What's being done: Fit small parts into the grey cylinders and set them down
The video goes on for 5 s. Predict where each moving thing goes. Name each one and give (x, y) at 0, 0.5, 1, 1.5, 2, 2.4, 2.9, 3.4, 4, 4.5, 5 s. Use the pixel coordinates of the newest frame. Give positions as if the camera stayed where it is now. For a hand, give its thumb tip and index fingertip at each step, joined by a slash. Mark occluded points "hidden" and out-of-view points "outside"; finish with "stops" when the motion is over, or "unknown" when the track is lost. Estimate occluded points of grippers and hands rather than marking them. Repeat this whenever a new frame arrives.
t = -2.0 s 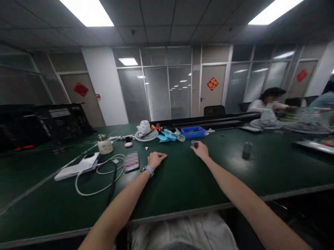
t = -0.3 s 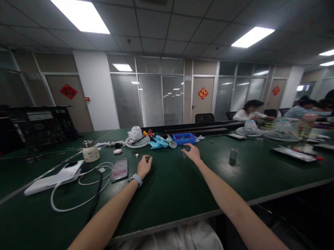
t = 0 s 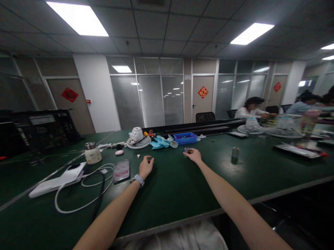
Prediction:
small grey cylinder: (187, 151) (164, 158) (163, 160) (181, 149) (185, 151) (188, 152) (188, 152) (188, 152) (189, 152) (164, 160) (163, 160)
tiny dark part: hidden hidden hidden hidden (158, 164) (157, 167) (188, 146) (188, 146) hidden hidden (156, 151)
left hand: (153, 159)/(151, 158) (159, 156)/(158, 154) (160, 153)/(160, 153) (160, 164)/(158, 163) (150, 157)/(150, 158) (152, 159)/(151, 159) (153, 159)/(152, 159) (153, 159)/(152, 159) (153, 160)/(152, 159) (162, 156)/(161, 155) (155, 152)/(155, 152)
right hand: (185, 154)/(188, 151) (161, 162)/(163, 158) (160, 163)/(163, 159) (177, 151)/(180, 148) (178, 153)/(182, 143) (158, 168)/(156, 167) (190, 146)/(189, 146) (189, 147)/(188, 147) (185, 154)/(189, 151) (160, 163)/(163, 159) (160, 164)/(163, 160)

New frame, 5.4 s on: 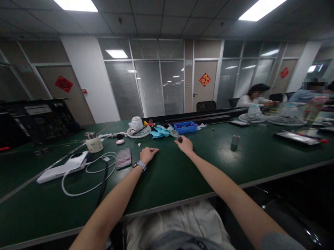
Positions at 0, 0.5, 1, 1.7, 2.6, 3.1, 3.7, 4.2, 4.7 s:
small grey cylinder: (179, 140) (185, 140) (191, 140) (191, 140) (192, 136) (184, 140) (165, 147) (167, 145) (195, 139)
tiny dark part: (158, 150) (158, 152) (157, 153) (191, 133) hidden hidden hidden (159, 151) (159, 151)
left hand: (158, 150)/(157, 150) (151, 146)/(150, 145) (152, 147)/(151, 146) (152, 147)/(151, 146) (153, 148)/(151, 146) (154, 147)/(153, 146) (162, 141)/(161, 142) (159, 150)/(158, 151) (152, 147)/(152, 145)
right hand: (176, 141)/(179, 138) (186, 141)/(192, 133) (161, 153)/(156, 152) (192, 134)/(188, 131) (189, 137)/(190, 133) (179, 142)/(184, 140) (160, 150)/(164, 147) (163, 147)/(166, 144) (192, 139)/(197, 136)

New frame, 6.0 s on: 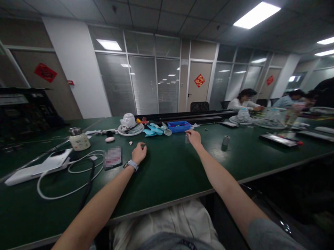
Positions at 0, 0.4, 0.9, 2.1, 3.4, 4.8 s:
small grey cylinder: (187, 138) (187, 138) (176, 140) (172, 136) (185, 140) (185, 140)
tiny dark part: (186, 132) hidden hidden (153, 150) (161, 141) hidden
left hand: (145, 146)/(144, 145) (146, 147)/(144, 145) (147, 147)/(145, 145) (154, 149)/(151, 147) (146, 144)/(144, 144) (147, 145)/(144, 144)
right hand: (187, 133)/(186, 132) (186, 134)/(186, 132) (172, 143)/(176, 138) (169, 138)/(172, 134) (163, 141)/(159, 140) (185, 135)/(187, 132)

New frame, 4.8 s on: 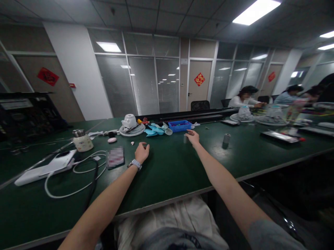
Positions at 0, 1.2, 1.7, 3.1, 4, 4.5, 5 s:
small grey cylinder: (185, 138) (158, 145) (168, 139) (184, 137) (185, 135) (163, 142) (157, 146)
tiny dark part: hidden hidden (156, 148) (183, 131) hidden hidden hidden
left hand: (148, 145)/(146, 144) (155, 138)/(154, 138) (156, 147)/(154, 147) (146, 147)/(150, 148) (147, 147)/(151, 148) (152, 142)/(152, 142) (154, 138)/(154, 139)
right hand: (186, 134)/(187, 131) (156, 148)/(158, 143) (164, 141)/(167, 137) (185, 133)/(182, 130) (181, 136)/(185, 131) (160, 146)/(163, 143) (154, 148)/(157, 146)

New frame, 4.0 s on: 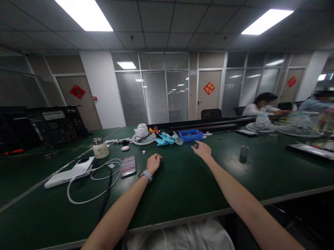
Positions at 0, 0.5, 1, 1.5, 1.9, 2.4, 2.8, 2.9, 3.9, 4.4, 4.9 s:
small grey cylinder: (197, 146) (174, 152) (168, 156) (177, 151) (194, 149) stops
tiny dark part: hidden hidden hidden (165, 159) (164, 159) (163, 159) (162, 159) (162, 159) (191, 142) (193, 144) (192, 145)
left hand: (158, 157)/(162, 158) (163, 152)/(163, 151) (166, 148)/(165, 149) (164, 158)/(163, 158) (161, 154)/(159, 154) (157, 153)/(155, 153) (157, 153)/(156, 153) stops
right hand: (193, 146)/(196, 141) (171, 157)/(173, 153) (165, 158)/(168, 156) (173, 153)/(176, 151) (190, 150)/(196, 149) (164, 162)/(161, 159) (163, 160)/(161, 159) (164, 159)/(161, 158) (192, 142)/(190, 142) (194, 144)/(192, 144) (193, 144)/(193, 144)

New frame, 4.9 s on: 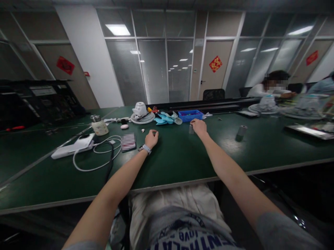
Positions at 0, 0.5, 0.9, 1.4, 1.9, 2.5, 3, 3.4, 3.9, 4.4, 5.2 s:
small grey cylinder: (191, 129) (191, 129) (191, 129) (177, 131) (168, 135) (194, 126) stops
tiny dark part: (191, 124) (192, 123) (185, 124) (175, 125) (165, 126) (163, 133) (162, 137) (162, 137) (194, 121) (195, 122) hidden
left hand: (158, 132)/(156, 132) (158, 132)/(156, 132) (158, 132)/(157, 132) (163, 132)/(161, 130) (164, 127)/(163, 128) (160, 133)/(159, 132) (153, 132)/(157, 132) (154, 133)/(157, 133) stops
right hand: (192, 123)/(192, 123) (192, 123)/(192, 124) (190, 125)/(192, 125) (174, 134)/(176, 130) (164, 138)/(167, 134) (191, 128)/(195, 125) (180, 128)/(185, 118) (165, 137)/(160, 136) (196, 123)/(194, 120) (196, 123)/(195, 122) (188, 131)/(192, 128)

